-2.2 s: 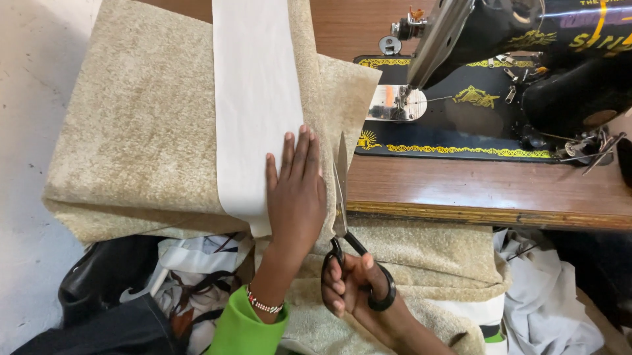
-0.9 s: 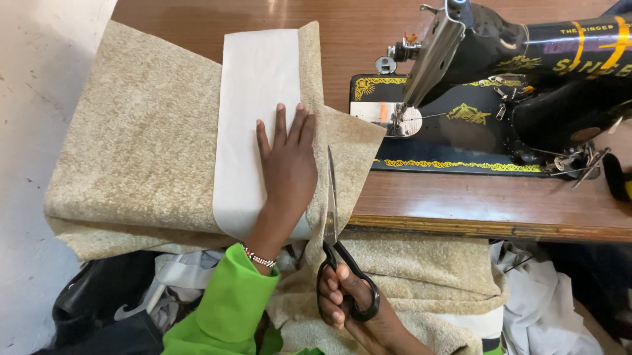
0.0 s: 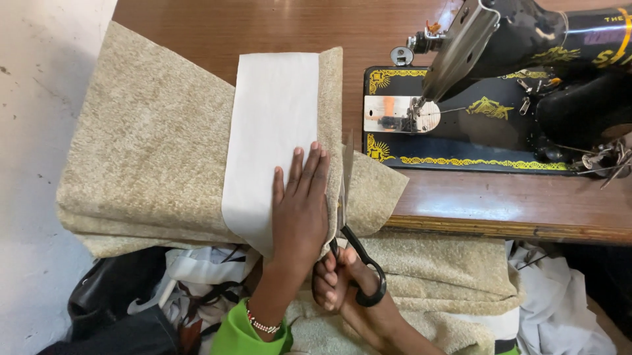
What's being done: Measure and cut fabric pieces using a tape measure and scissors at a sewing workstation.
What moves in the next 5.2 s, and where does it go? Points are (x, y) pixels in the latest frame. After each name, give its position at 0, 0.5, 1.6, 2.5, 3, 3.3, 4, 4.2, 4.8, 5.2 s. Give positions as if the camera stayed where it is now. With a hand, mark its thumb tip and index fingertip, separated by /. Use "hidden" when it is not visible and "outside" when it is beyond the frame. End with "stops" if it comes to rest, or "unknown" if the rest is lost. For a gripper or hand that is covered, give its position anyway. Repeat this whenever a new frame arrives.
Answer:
black-handled tailor scissors: (343, 227) (343, 229) (336, 182) (366, 119) (524, 180) (526, 126) stops
wide beige fabric strip with white backing: (276, 148) (278, 146) (267, 147) (258, 148) (261, 153) (261, 153) (273, 159) (279, 168) (306, 179) (315, 161)
narrow beige fabric offcut: hidden hidden hidden (333, 141) (311, 156) (153, 190) (77, 317) stops
left hand: (321, 191)/(327, 151) (326, 131)/(334, 107) (324, 149)/(328, 114) (320, 153)/(325, 114) (305, 133)/(301, 127) (124, 158)/(126, 156) (259, 215)/(252, 211) (286, 222)/(274, 198) (278, 176)/(297, 167) (280, 54)/(290, 48)
right hand: (352, 252)/(333, 273) (339, 255)/(338, 280) (354, 202)/(337, 228) (378, 143)/(364, 168) (506, 229)/(520, 234) (453, 179)/(461, 155) (319, 213)/(318, 211) (319, 198)/(325, 195) (327, 215)/(323, 193) (346, 267)/(342, 243)

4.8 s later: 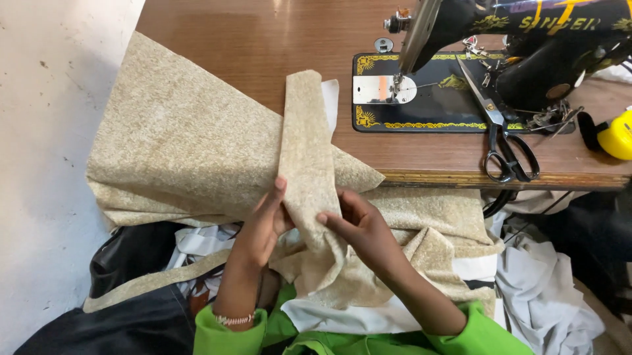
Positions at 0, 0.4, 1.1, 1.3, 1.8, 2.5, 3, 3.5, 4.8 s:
wide beige fabric strip with white backing: (308, 173) (316, 154) (329, 136) (346, 152) (362, 173) (363, 177) (352, 155) (347, 121) (344, 109)
left hand: (282, 178)/(298, 173) (284, 70)/(292, 66) (216, 35)/(213, 35) (226, 54)/(228, 34) (246, 103)/(253, 79) (256, 110)/(261, 105) (247, 86)/(246, 90) (252, 48)/(249, 55) (239, 56)/(230, 54)
right hand: (326, 213)/(322, 195) (345, 261)/(341, 241) (434, 231)/(435, 240) (450, 246)/(451, 253) (476, 254)/(472, 254) (486, 257)/(482, 252) (485, 240)/(481, 239) (469, 208)/(471, 212) (386, 185)/(384, 170)

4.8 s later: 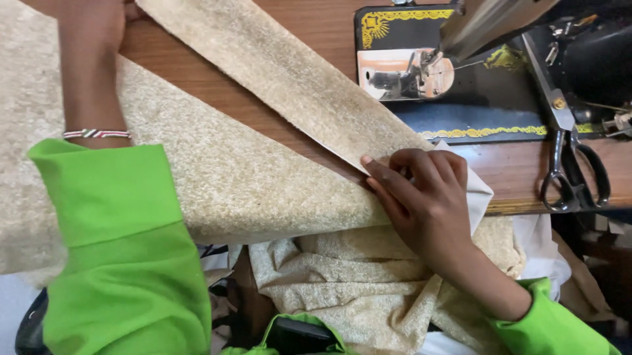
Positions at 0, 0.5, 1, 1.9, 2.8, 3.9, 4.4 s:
wide beige fabric strip with white backing: (306, 89) (291, 84) (272, 93) (287, 105) (285, 97) (301, 118) (296, 110)
right hand: (368, 178)/(366, 162) (362, 180)/(355, 161) (431, 205)/(437, 161) (449, 187)/(406, 184) (481, 201)/(439, 188) (498, 202)/(482, 179) (479, 212)/(465, 206)

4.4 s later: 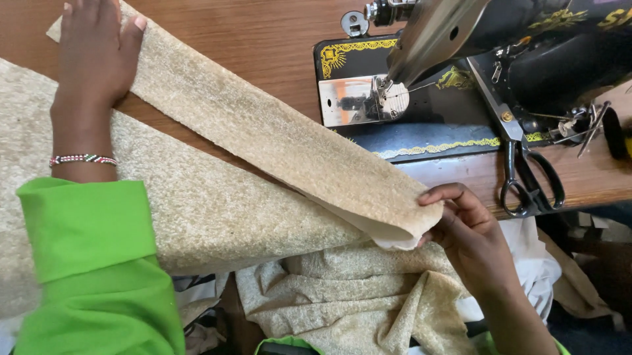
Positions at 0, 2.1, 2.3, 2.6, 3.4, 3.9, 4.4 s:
black-handled tailor scissors: (512, 130) (512, 130) (512, 130) (512, 130) (512, 130) (512, 130) (475, 147)
wide beige fabric strip with white backing: (262, 128) (239, 133) (236, 135) (234, 128) (234, 116) (222, 107) (210, 101)
right hand: (436, 209)/(423, 204) (367, 221)/(364, 180) (354, 231)/(347, 192) (346, 229)/(351, 175) (302, 265)/(289, 209) (496, 184)/(513, 154) (465, 190)/(486, 165)

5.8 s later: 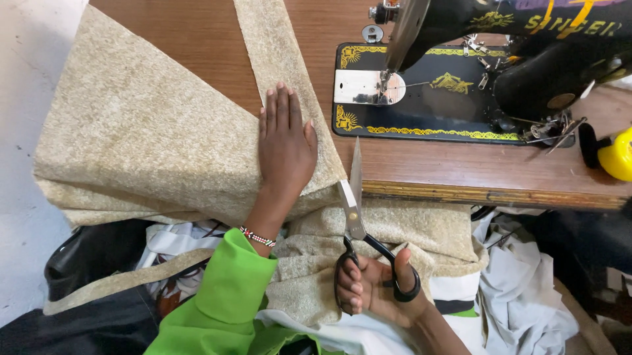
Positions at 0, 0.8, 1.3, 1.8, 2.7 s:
black-handled tailor scissors: (355, 225) (349, 213) (342, 197) (331, 252) (328, 207)
wide beige fabric strip with white backing: (279, 79) (280, 78) (281, 78) (290, 112) (297, 89)
left hand: (310, 122)/(292, 90) (305, 124)/(292, 91) (303, 128)/(290, 93) (308, 180)/(302, 145) (298, 106)/(289, 77)
right hand: (409, 253)/(360, 282) (362, 211)/(354, 239) (346, 178)/(339, 206) (353, 273)/(336, 294) (345, 230)/(334, 254)

